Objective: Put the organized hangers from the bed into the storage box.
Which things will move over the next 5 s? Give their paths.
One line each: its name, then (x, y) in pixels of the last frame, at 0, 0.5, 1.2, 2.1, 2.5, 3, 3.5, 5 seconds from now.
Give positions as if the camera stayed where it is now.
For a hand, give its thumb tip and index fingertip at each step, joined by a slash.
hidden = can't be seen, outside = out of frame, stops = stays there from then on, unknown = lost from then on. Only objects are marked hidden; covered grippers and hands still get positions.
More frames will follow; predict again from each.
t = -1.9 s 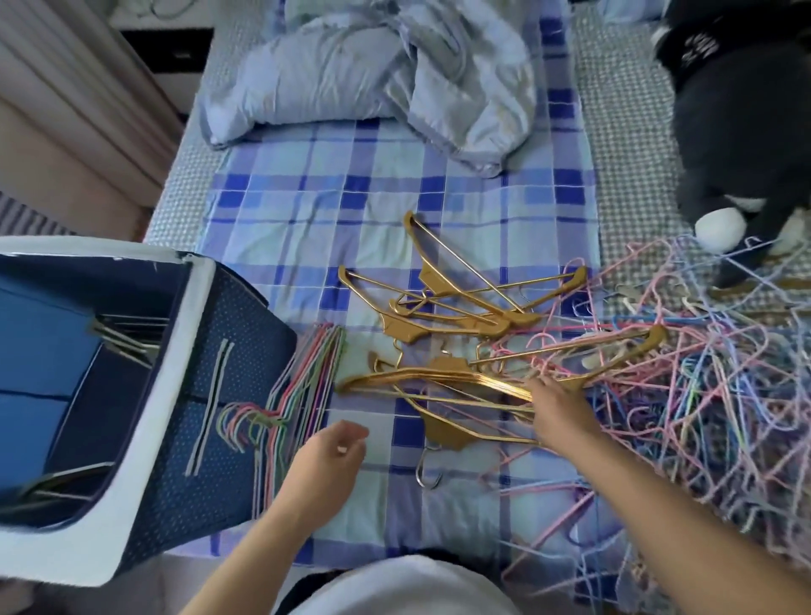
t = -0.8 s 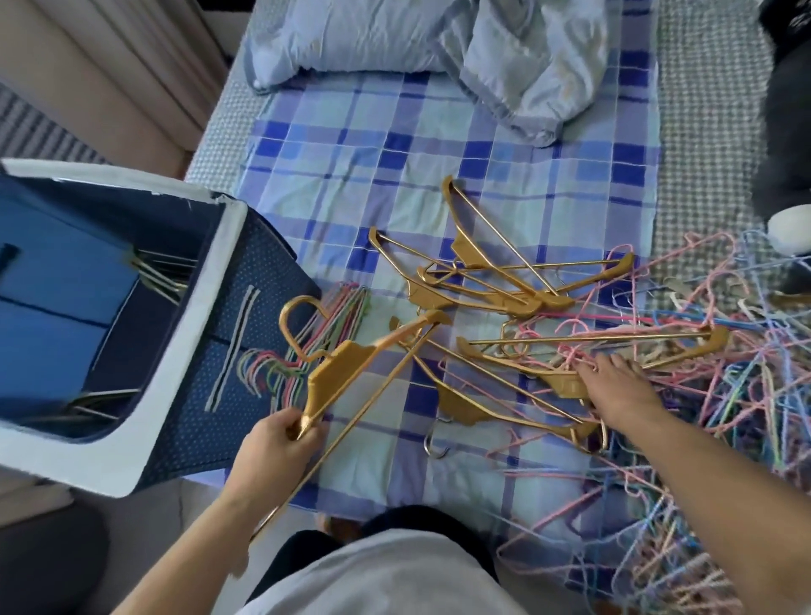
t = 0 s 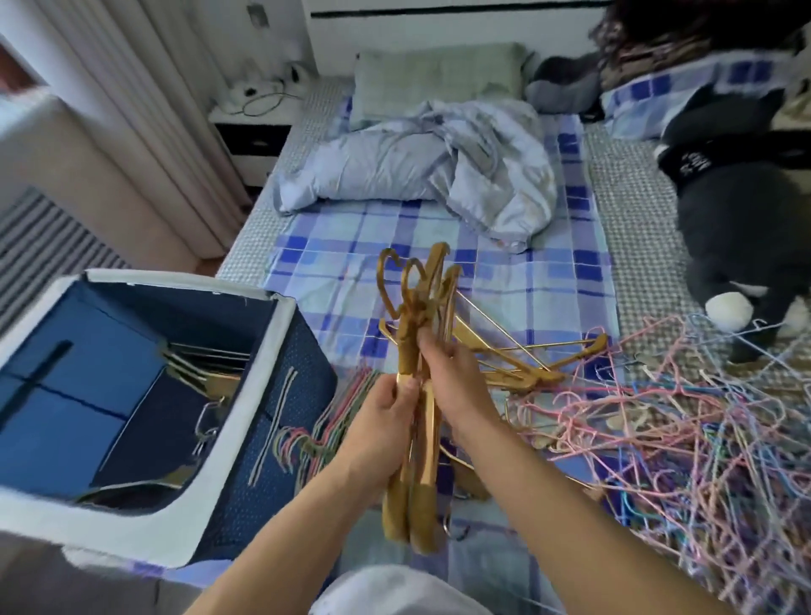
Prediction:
gold hanger: (405, 355) (181, 318) (10, 354) (177, 472) (151, 483) stops
gold hanger: (431, 355) (217, 314) (26, 346) (178, 466) (155, 478) stops
gold hanger: (471, 476) (471, 476) (471, 476) (471, 476) (471, 476) (471, 476) (482, 473) (405, 493)
left hand: (410, 376)/(423, 392) (234, 356)/(256, 342) (37, 376)/(76, 327) (152, 479)/(169, 467) (163, 435)/(168, 439) (376, 440)/(383, 447) (389, 528)/(400, 536) (399, 451)/(397, 425)
right hand: (417, 321)/(407, 356) (211, 323)/(219, 309) (42, 384)/(52, 381) (206, 490)/(219, 474) (169, 421)/(180, 421) (472, 484)/(460, 493) (549, 493)/(540, 488) (455, 421)/(455, 419)

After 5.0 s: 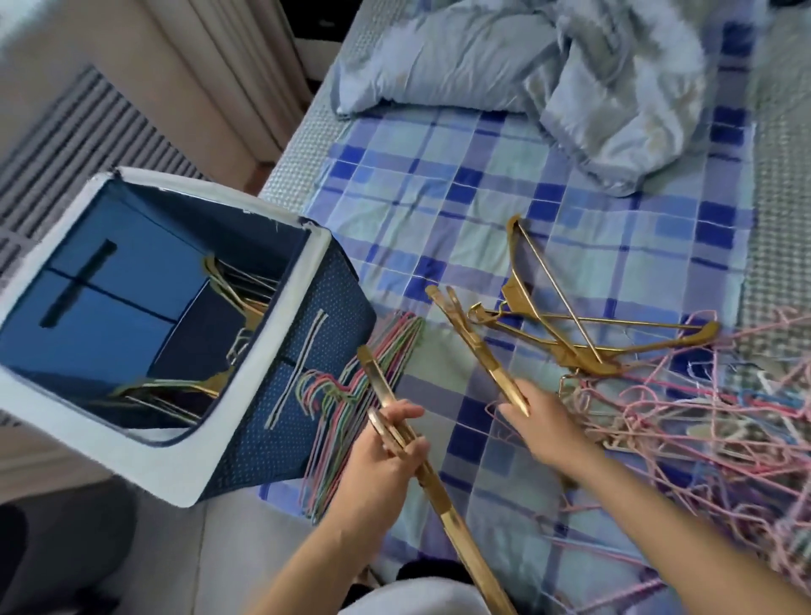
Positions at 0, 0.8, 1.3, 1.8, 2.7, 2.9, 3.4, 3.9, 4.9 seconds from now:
gold hanger: (428, 482) (341, 367) (59, 303) (180, 343) (223, 363) (204, 362) stops
gold hanger: (492, 361) (339, 376) (36, 304) (168, 338) (221, 358) (204, 357) (210, 358) stops
gold hanger: (530, 298) (530, 298) (530, 298) (530, 298) (530, 298) (530, 298) (530, 298) (497, 293) (372, 318)
left hand: (428, 442)/(430, 415) (279, 333)/(277, 297) outside (49, 361)/(63, 336) (69, 349)/(91, 342) (80, 341)/(102, 334) (301, 345)/(312, 346) (400, 422)/(411, 418) (383, 390)/(382, 382)
right hand: (501, 406)/(502, 404) (342, 455)/(337, 404) outside (187, 368)/(194, 359) (252, 390)/(259, 386) (231, 372)/(237, 360) (457, 396)/(445, 399) (524, 354)/(541, 331) (585, 366)/(578, 340)

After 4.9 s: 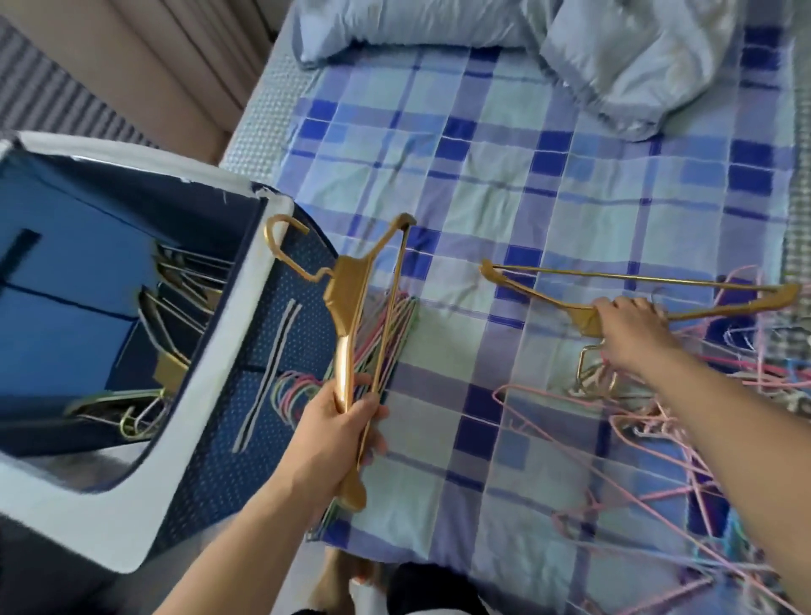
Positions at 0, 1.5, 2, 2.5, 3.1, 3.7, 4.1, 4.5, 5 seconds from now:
gold hanger: (167, 361) (167, 361) (167, 361) (167, 361) (200, 381) (189, 398) (217, 399) (217, 402) (235, 392)
gold hanger: (172, 356) (172, 356) (172, 356) (172, 356) (203, 378) (191, 394) (219, 395) (219, 397) (236, 388)
gold hanger: (355, 304) outside outside (99, 262) (239, 296) (238, 301) (251, 319) (257, 302) (268, 310)
gold hanger: (615, 311) outside outside (123, 266) (254, 303) (251, 306) (261, 325) (268, 307) (278, 316)
left hand: (374, 395)/(372, 384) outside outside outside (148, 399)/(190, 353) (121, 404)/(167, 379) (154, 403)/(193, 377) (143, 407)/(191, 384) (159, 391)/(202, 359)
right hand: (610, 342)/(600, 311) outside outside (29, 307)/(29, 274) (225, 313)/(230, 273) (228, 311)/(221, 264) (241, 333)/(235, 278) (239, 314)/(238, 276) (253, 328)/(262, 282)

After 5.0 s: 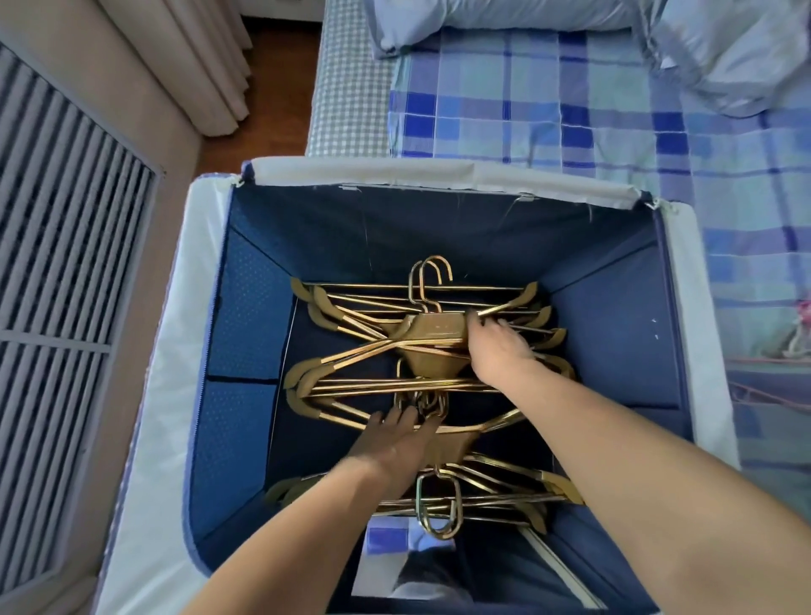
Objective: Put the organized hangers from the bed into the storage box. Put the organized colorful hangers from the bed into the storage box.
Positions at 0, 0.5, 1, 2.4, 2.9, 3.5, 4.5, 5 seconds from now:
gold hanger: (428, 337) (435, 342) (449, 353) stops
gold hanger: (438, 341) (445, 347) (455, 360) stops
bundle of colorful wire hangers: hidden hidden hidden (645, 447) outside outside outside outside
left hand: (407, 461)/(441, 410) (426, 426)/(424, 413) outside (631, 613)/(664, 590) outside outside outside outside
right hand: (484, 360)/(474, 307) (512, 331)/(503, 295) outside (639, 487)/(641, 475) outside outside outside outside

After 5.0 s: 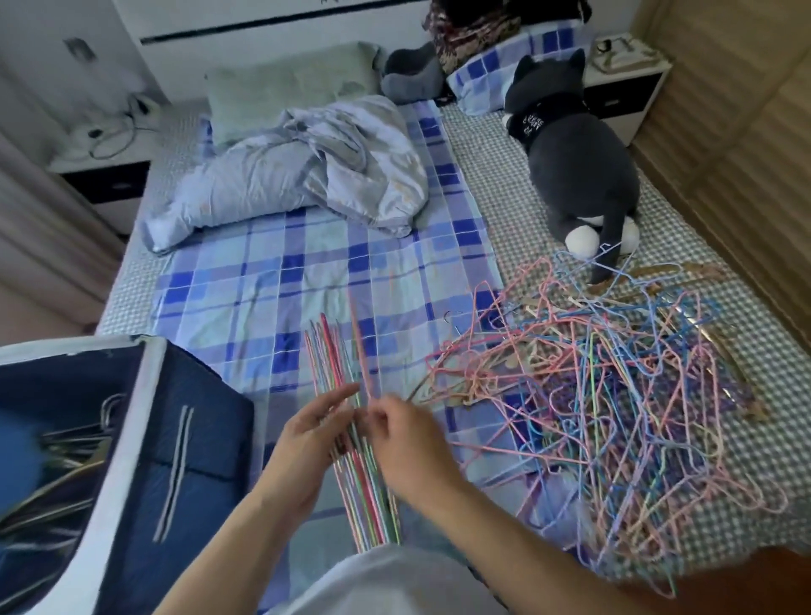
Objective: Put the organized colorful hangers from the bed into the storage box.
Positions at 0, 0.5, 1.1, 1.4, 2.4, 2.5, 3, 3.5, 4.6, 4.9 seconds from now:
bundle of colorful wire hangers: (348, 444) (334, 464) (327, 464) (333, 458) (300, 457) (299, 456) (312, 476) (336, 465) outside outside
pink wire hanger: (370, 387) (359, 446) (350, 453) (356, 447) (319, 441) (319, 439) (338, 463) (354, 457) hidden hidden
pink wire hanger: (478, 433) (478, 433) (479, 447) (490, 455) (445, 371) (433, 386) (413, 406) (387, 424) outside outside
left hand: (350, 409)/(360, 389) (339, 453)/(344, 434) (318, 449)/(328, 436) (319, 442)/(328, 429) (278, 404)/(283, 388) (279, 390)/(282, 375) (310, 402)/(324, 388) (348, 362)/(360, 352) outside outside
right hand: (367, 411)/(370, 428) (555, 439)/(548, 423) (536, 449)/(527, 463) (532, 464)/(521, 478) (486, 365)/(483, 361) (475, 353)/(469, 348) (454, 321)/(452, 324) (385, 412)/(394, 420) outside outside

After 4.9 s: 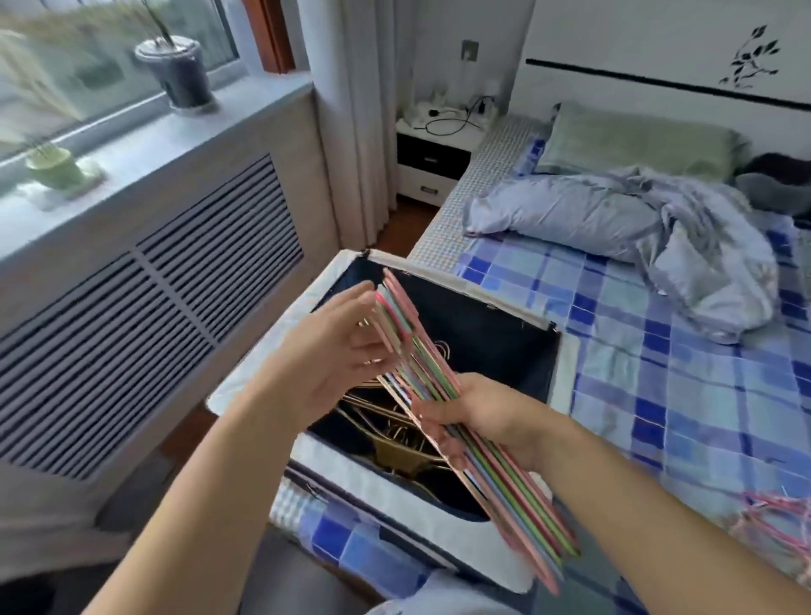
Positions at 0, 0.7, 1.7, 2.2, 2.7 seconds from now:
bundle of colorful wire hangers: (463, 425) (439, 416) (382, 421) (384, 439) (385, 458)
small bunch of pink, blue and green hangers: hidden (474, 401) (583, 376) (545, 341) (466, 331)
left hand: (381, 294)/(392, 289) (424, 366)/(444, 374) (427, 408)/(413, 403) unknown
right hand: (413, 409)/(414, 409) (432, 367)/(415, 393) (551, 360)/(541, 386) (526, 346)/(520, 376) (457, 354)/(463, 374)

